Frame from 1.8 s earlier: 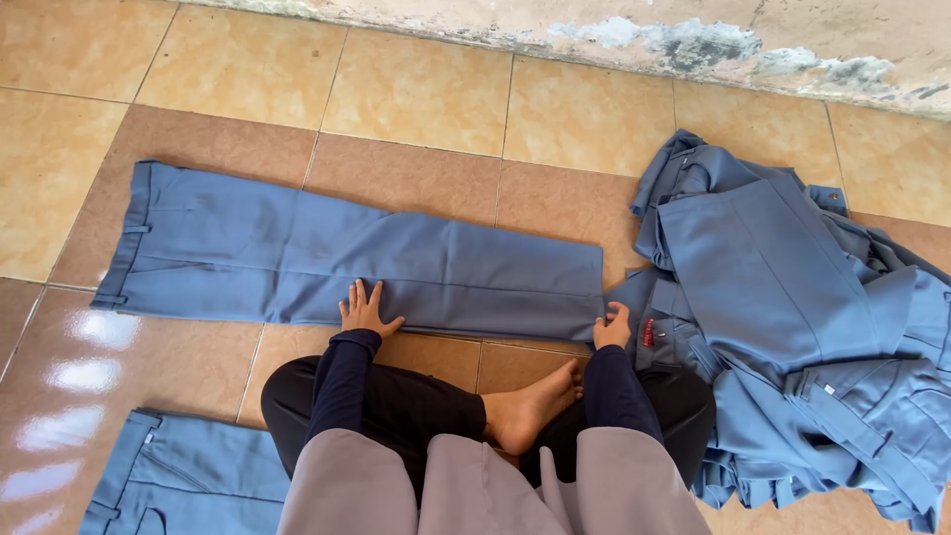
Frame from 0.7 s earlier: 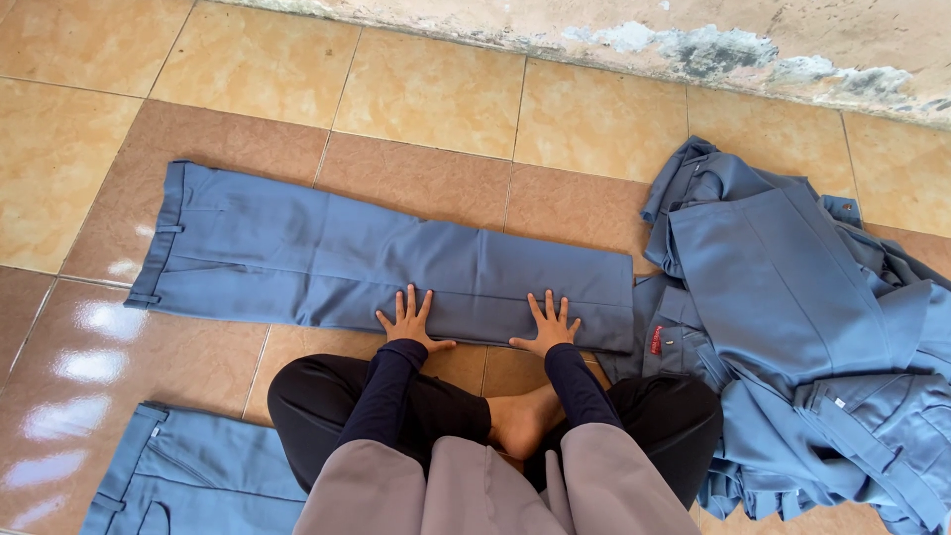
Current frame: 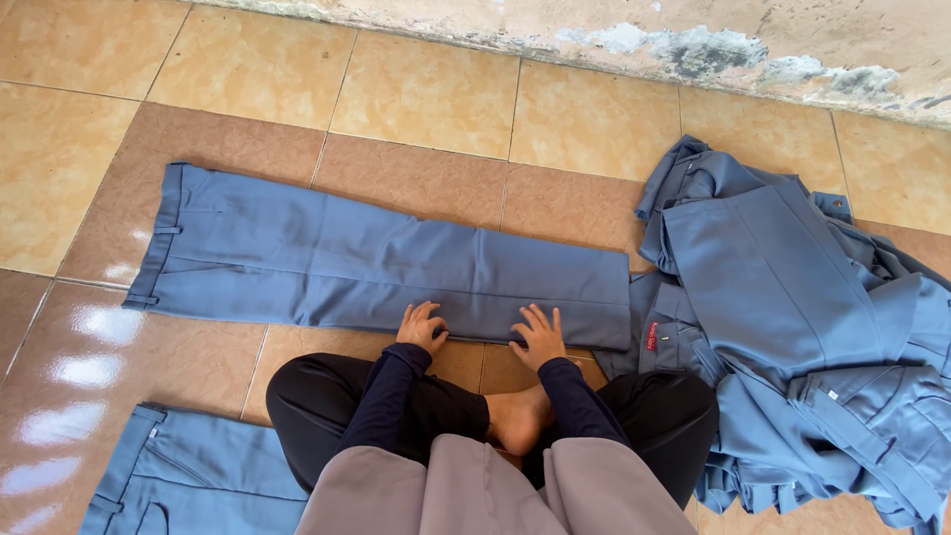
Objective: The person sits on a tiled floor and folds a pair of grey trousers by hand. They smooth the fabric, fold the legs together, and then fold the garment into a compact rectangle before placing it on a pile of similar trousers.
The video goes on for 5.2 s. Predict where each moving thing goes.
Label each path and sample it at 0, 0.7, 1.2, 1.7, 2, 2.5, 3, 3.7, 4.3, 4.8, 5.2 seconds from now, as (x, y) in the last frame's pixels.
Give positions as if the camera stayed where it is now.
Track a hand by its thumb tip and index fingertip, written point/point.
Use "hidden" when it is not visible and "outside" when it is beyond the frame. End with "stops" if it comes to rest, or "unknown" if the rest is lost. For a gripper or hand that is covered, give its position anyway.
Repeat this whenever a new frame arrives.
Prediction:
grey-blue trousers: (382, 270) (382, 272) (379, 270) (384, 273) (385, 273) (408, 276) (391, 280) (374, 280) (352, 273) (351, 273) (359, 272)
left hand: (448, 333)/(443, 328) (449, 341)/(446, 334) (428, 314)/(398, 284) (435, 318)/(404, 289) (434, 318)/(403, 289) (444, 321)/(425, 307) (453, 320)/(447, 318) (482, 296)/(478, 288) (361, 287)/(358, 278) (362, 298)/(353, 290) (373, 295)/(366, 285)
right hand: (509, 341)/(514, 328) (510, 345)/(513, 342) (543, 325)/(559, 300) (598, 316)/(619, 305) (612, 326)/(631, 330) (659, 292)/(665, 291) (539, 317)/(544, 300) (499, 321)/(505, 308) (506, 325)/(508, 305) (492, 315)/(499, 305) (518, 308)/(510, 299)

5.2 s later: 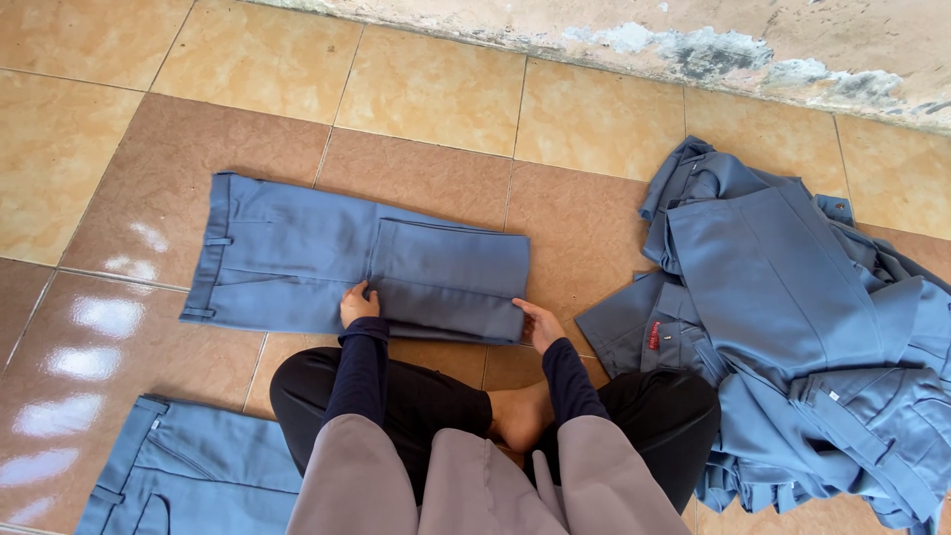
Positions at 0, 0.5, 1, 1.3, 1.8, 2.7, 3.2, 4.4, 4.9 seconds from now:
grey-blue trousers: (360, 266) (466, 275) (496, 280) (486, 279) (465, 276) (437, 270) (422, 266) (471, 247) (478, 270)
left hand: (374, 289)/(366, 280) (394, 289)/(378, 277) (400, 292)/(370, 280) (402, 290)/(371, 279) (504, 282)/(496, 283) (386, 263)/(381, 259) (387, 281)/(347, 260) (443, 302)/(409, 290) (438, 313)/(419, 296)
right hand: (520, 304)/(511, 295) (625, 309)/(623, 299) (640, 320)/(634, 299) (609, 313)/(620, 283) (538, 291)/(545, 291) (511, 311)/(518, 292) (478, 321)/(480, 300) (519, 305)/(537, 293) (513, 324)/(522, 321)

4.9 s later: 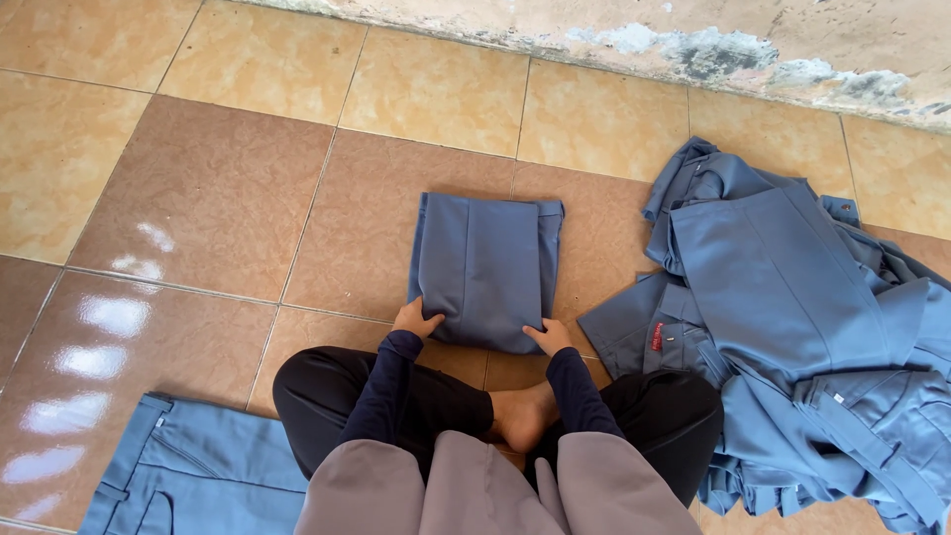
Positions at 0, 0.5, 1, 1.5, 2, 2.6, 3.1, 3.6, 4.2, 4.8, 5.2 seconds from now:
grey-blue trousers: (484, 272) (485, 273) (486, 277) (486, 274) (488, 275) (486, 274) (514, 273) (567, 267) (539, 277) (477, 275) (475, 276)
left hand: (445, 315)/(426, 298) (433, 311)/(410, 304) (438, 317)/(420, 308) (436, 310)/(421, 303) (440, 298)/(414, 268) (468, 319)/(444, 289) (503, 316)/(477, 290) (470, 286)/(471, 282) (480, 305)/(465, 300) (420, 309)/(402, 306) (423, 293)/(404, 292)
right hand: (520, 326)/(528, 323) (519, 321)/(525, 321) (523, 326)/(537, 325) (529, 312)/(540, 310) (521, 309)/(543, 284) (527, 320)/(555, 310) (561, 293)/(575, 269) (488, 285)/(492, 261) (572, 326)/(594, 310) (528, 313)/(550, 291) (531, 302)/(545, 297)

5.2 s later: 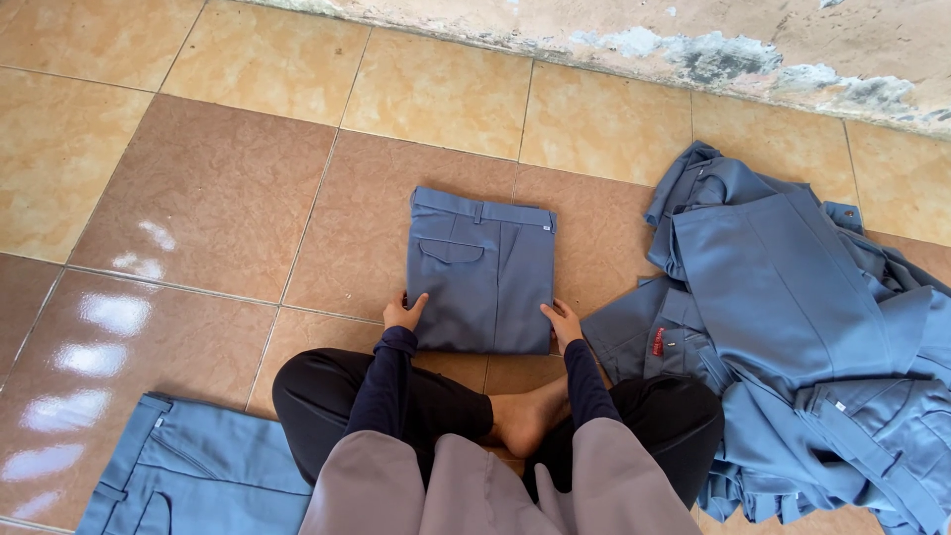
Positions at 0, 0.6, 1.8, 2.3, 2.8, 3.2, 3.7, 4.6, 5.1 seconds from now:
grey-blue trousers: (480, 275) (477, 268) (480, 275) (484, 282) (483, 281) (484, 282) (493, 295) stops
left hand: (427, 291)/(408, 290) (423, 284)/(405, 282) (433, 319)/(414, 313) (437, 322)/(413, 319) (426, 297)/(409, 296) (415, 297)/(406, 304) (435, 317)/(419, 312) (416, 273)/(412, 282) (425, 280)/(418, 279)
right hand: (535, 301)/(549, 297) (527, 279)/(545, 276) (527, 327)/(534, 323) (525, 336)/(537, 334) (539, 305)/(552, 306) (537, 303)/(557, 303) (545, 320)/(559, 314) (558, 293)/(573, 285) (563, 292)/(571, 295)

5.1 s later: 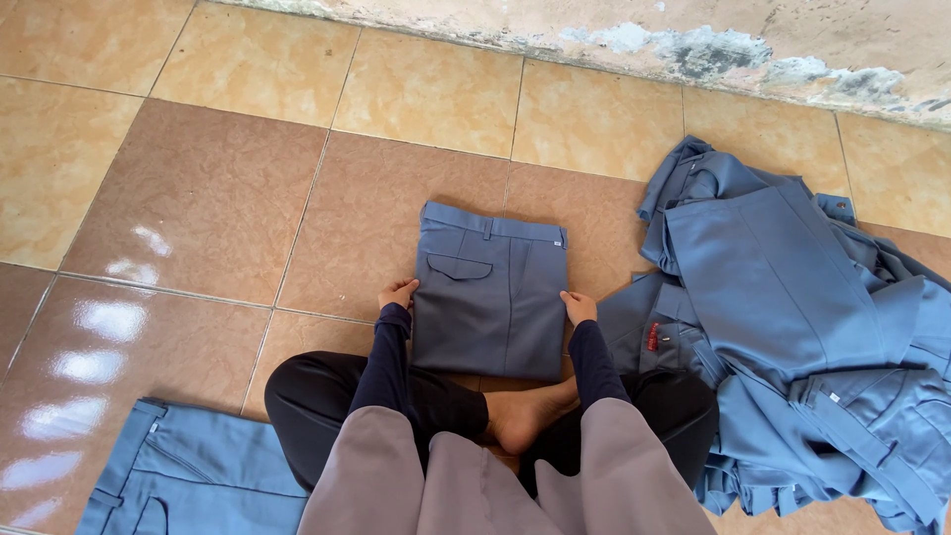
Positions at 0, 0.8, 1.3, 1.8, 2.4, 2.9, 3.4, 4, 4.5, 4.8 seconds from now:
grey-blue trousers: (490, 294) (491, 294) (493, 291) (495, 292) (475, 272) (332, 292) (140, 420) (202, 503) (199, 510) (214, 500)
left hand: (421, 279)/(413, 278) (430, 324)/(415, 319) (457, 295)/(437, 291) (453, 282)/(442, 287) (413, 270)/(416, 277) (260, 330)/(269, 329) (63, 514)/(85, 512) outside outside outside
right hand: (559, 288)/(566, 291) (557, 328)/(563, 328) (536, 298)/(550, 302) (539, 293)/(551, 299) (535, 271)/(548, 269) (401, 276)/(419, 244) (222, 350)/(231, 320) (256, 427)/(271, 403) (258, 448)/(280, 423) (282, 431)/(296, 417)

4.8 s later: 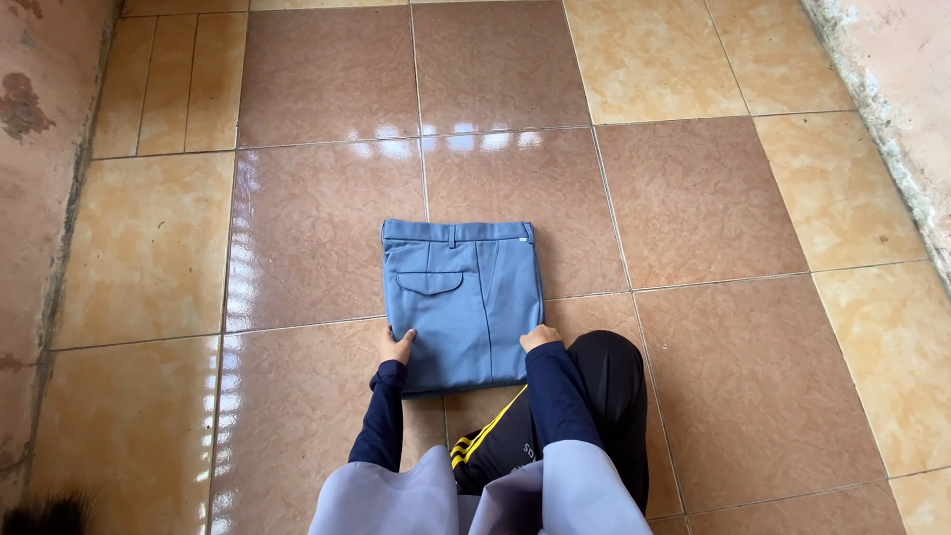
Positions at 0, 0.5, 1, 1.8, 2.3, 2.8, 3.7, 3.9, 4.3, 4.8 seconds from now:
left hand: (417, 323)/(396, 316) (439, 331)/(406, 295) (467, 332)/(436, 302) (495, 312)/(467, 286) (618, 315)/(598, 270) (743, 435)/(749, 382) outside outside outside outside
right hand: (526, 336)/(535, 339) (505, 313)/(523, 281) (495, 327)/(510, 295) (511, 314)/(532, 281) (649, 331)/(689, 307) (786, 482)/(845, 486) outside outside outside outside

